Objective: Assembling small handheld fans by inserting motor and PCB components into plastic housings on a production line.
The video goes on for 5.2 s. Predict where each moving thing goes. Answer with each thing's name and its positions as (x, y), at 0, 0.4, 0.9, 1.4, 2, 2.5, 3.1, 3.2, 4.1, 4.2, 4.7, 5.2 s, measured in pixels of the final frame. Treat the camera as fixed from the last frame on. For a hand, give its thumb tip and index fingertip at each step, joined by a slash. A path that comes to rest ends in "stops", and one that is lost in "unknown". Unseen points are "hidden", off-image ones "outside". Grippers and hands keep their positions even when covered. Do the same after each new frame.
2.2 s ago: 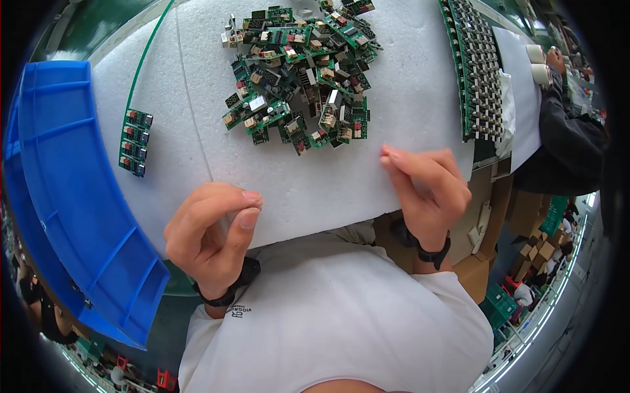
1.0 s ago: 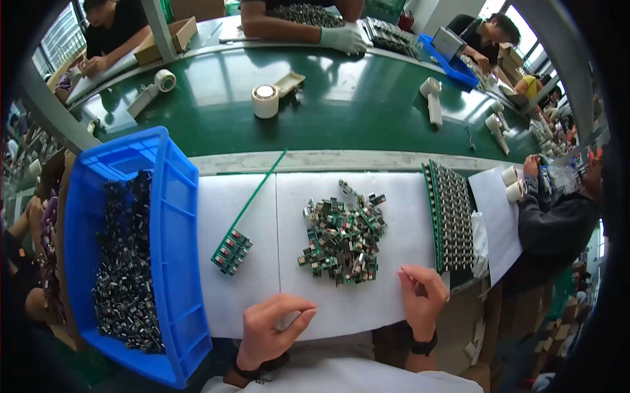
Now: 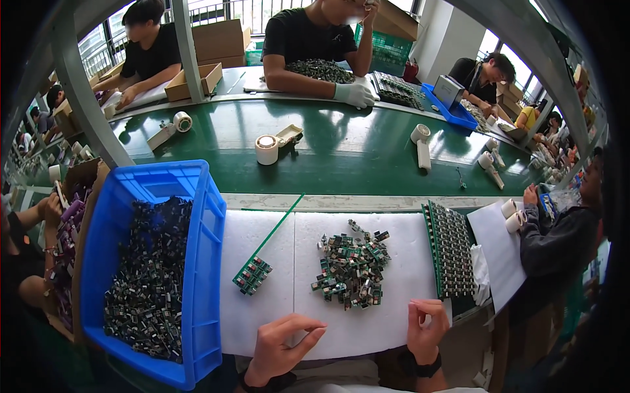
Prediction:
small pink scrap: (411, 303) (407, 308) (406, 298) (415, 297) (407, 296) (399, 302) (402, 299) (402, 299) (399, 298) (399, 298) (395, 297) (393, 299)
left hand: (322, 330)/(321, 326) (320, 330)/(319, 326) (327, 319)/(326, 318) (336, 314)/(335, 312) (330, 311)/(330, 308) unknown
right hand: (405, 304)/(412, 305) (400, 309)/(405, 310) (408, 300)/(414, 301) (415, 299)/(420, 297) (407, 298)/(411, 297) (396, 305)/(404, 298) (404, 301)/(407, 297) (404, 301)/(407, 297) (401, 301)/(404, 297) (401, 302)/(404, 298) (399, 300)/(399, 298) (395, 302)/(396, 300)

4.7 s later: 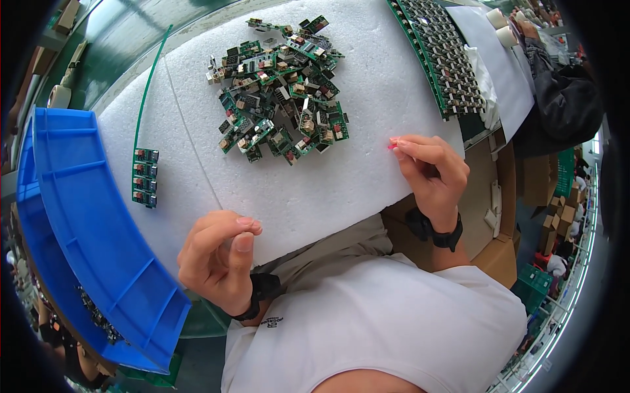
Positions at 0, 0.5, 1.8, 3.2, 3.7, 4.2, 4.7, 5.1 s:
small pink scrap: (392, 145) (388, 151) (429, 135) (364, 183) (365, 139) (331, 67) (402, 73) (435, 67)
left hand: (245, 230)/(242, 222) (244, 235)/(240, 228) (231, 240)/(233, 233) (218, 302)/(209, 301) (205, 313)/(195, 314) unknown
right hand: (399, 150)/(401, 149) (394, 157)/(396, 154) (419, 142)/(430, 132) (374, 197)/(370, 187) (368, 149)/(371, 134) (359, 66)/(359, 43) (420, 84)/(420, 64) (443, 90)/(448, 61)

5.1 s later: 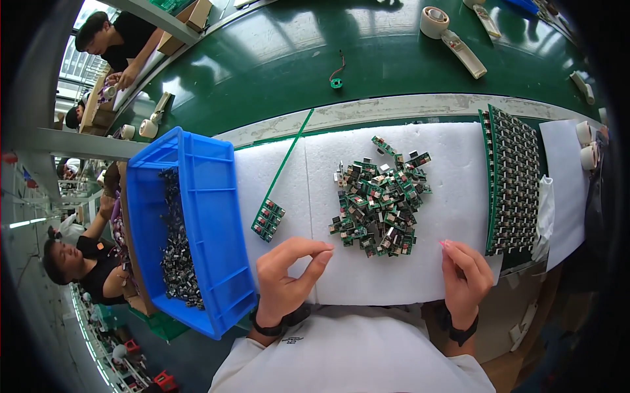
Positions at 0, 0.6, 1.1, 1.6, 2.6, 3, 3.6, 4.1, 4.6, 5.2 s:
small pink scrap: (444, 244) (454, 246) (456, 246) (456, 244) hidden hidden hidden hidden (429, 249) (429, 249)
small green motor with wires: (337, 84) (337, 84) (305, 91) (251, 86) stops
cream handheld fan housing: (447, 35) (447, 35) (447, 35) (447, 35) (437, 55) (500, 234) (438, 306) (408, 304) (386, 306) (386, 295)
left hand: (324, 253)/(325, 247) (382, 75)/(358, 69) (337, 108)/(322, 100) (340, 98)/(312, 35) (444, 52)/(434, 70) (501, 240)/(479, 241) (422, 321)/(409, 324) (393, 320)/(389, 320) (368, 314)/(366, 313) (361, 295)/(355, 292)
right hand: (445, 254)/(447, 246) (479, 262)/(483, 258) (485, 259)/(491, 255) (485, 256)/(491, 252) (485, 275)/(491, 270) (474, 280)/(480, 273) (453, 291)/(460, 288) (425, 307)/(439, 300) (390, 310)/(397, 309) (374, 300)/(369, 291)

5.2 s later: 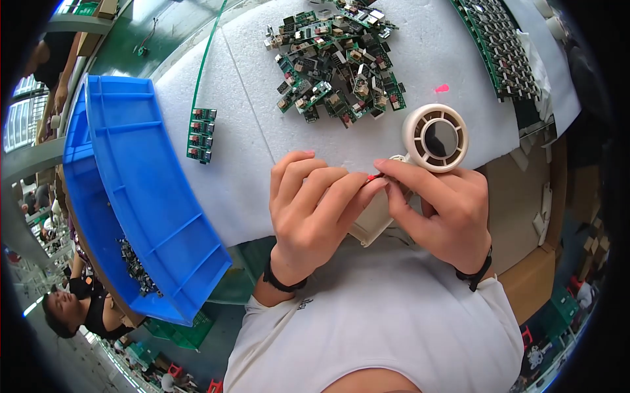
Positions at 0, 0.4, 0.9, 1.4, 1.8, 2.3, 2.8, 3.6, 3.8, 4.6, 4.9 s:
cream handheld fan housing: (418, 162) (420, 168) (425, 169) (431, 194) (419, 177) (418, 177) (415, 178) (411, 172) (412, 174) (408, 166) (408, 186)
small green circuit board: hidden hidden hidden (336, 156) (357, 191) (384, 204) (389, 210) (380, 194) (380, 194) (378, 197) (375, 230)
left hand: (371, 185)/(360, 178) (381, 199)/(370, 192) (346, 135)/(336, 110) (329, 174)/(325, 140) (344, 203)/(344, 172) (364, 216)/(379, 190) (367, 222)/(390, 195) (358, 210)/(377, 182) (358, 209)/(377, 180) (353, 205)/(374, 189) (342, 239)/(362, 226)
right hand: (400, 184)/(387, 164) (401, 194)/(399, 189) (405, 190)/(407, 190) (405, 219)/(403, 218) (403, 205)/(401, 202) (406, 206)/(406, 203) (397, 217)/(399, 203) (385, 226)/(384, 220) (387, 224)/(385, 219) (391, 201)/(383, 186) (391, 237)/(378, 223)

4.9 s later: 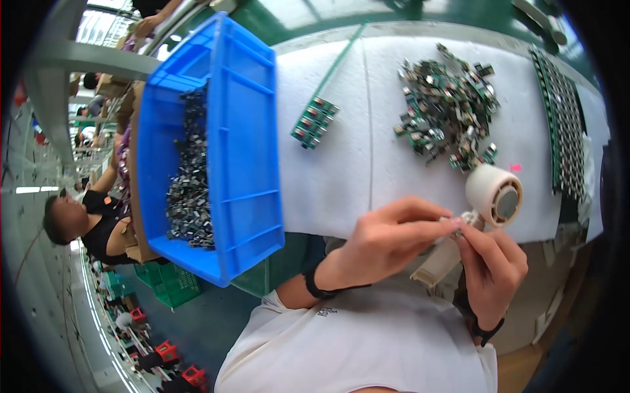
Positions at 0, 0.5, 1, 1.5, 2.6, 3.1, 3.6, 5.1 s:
small pink scrap: (516, 168) (516, 168) (516, 168) (516, 168) (516, 168) (518, 165) (536, 178) (555, 192)
cream handheld fan housing: (476, 216) (496, 230) (489, 252) (516, 212) outside stops
small green circuit board: (457, 231) (475, 253) hidden hidden hidden hidden hidden hidden
left hand: (427, 234)/(454, 221) (432, 268)/(464, 257) (434, 297)/(470, 295) (416, 310)/(428, 291) (425, 197)/(424, 150) (442, 179)/(442, 132) (418, 207)/(415, 148) (448, 216)/(448, 151)
right hand: (462, 242)/(463, 224) (465, 270)/(476, 257) (502, 299)/(522, 290) (552, 289)/(585, 182) unknown

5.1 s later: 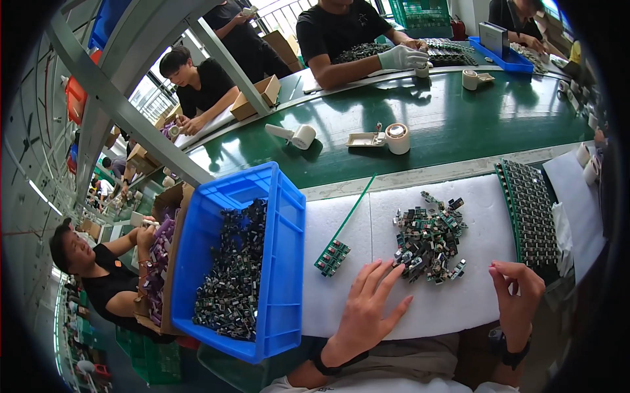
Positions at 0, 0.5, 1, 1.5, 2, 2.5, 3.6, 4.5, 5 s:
small pink scrap: (493, 264) (480, 269) (475, 272) (492, 269) (485, 274) (462, 281) (489, 282) (456, 301) (451, 315)
right hand: (490, 274)/(495, 274) (485, 269)/(490, 268) (479, 274)/(483, 273) (492, 273)/(496, 271) (476, 279)/(481, 277) (462, 284)/(467, 283) (472, 285)/(477, 286) (462, 303)/(463, 303) (452, 315)/(453, 316)

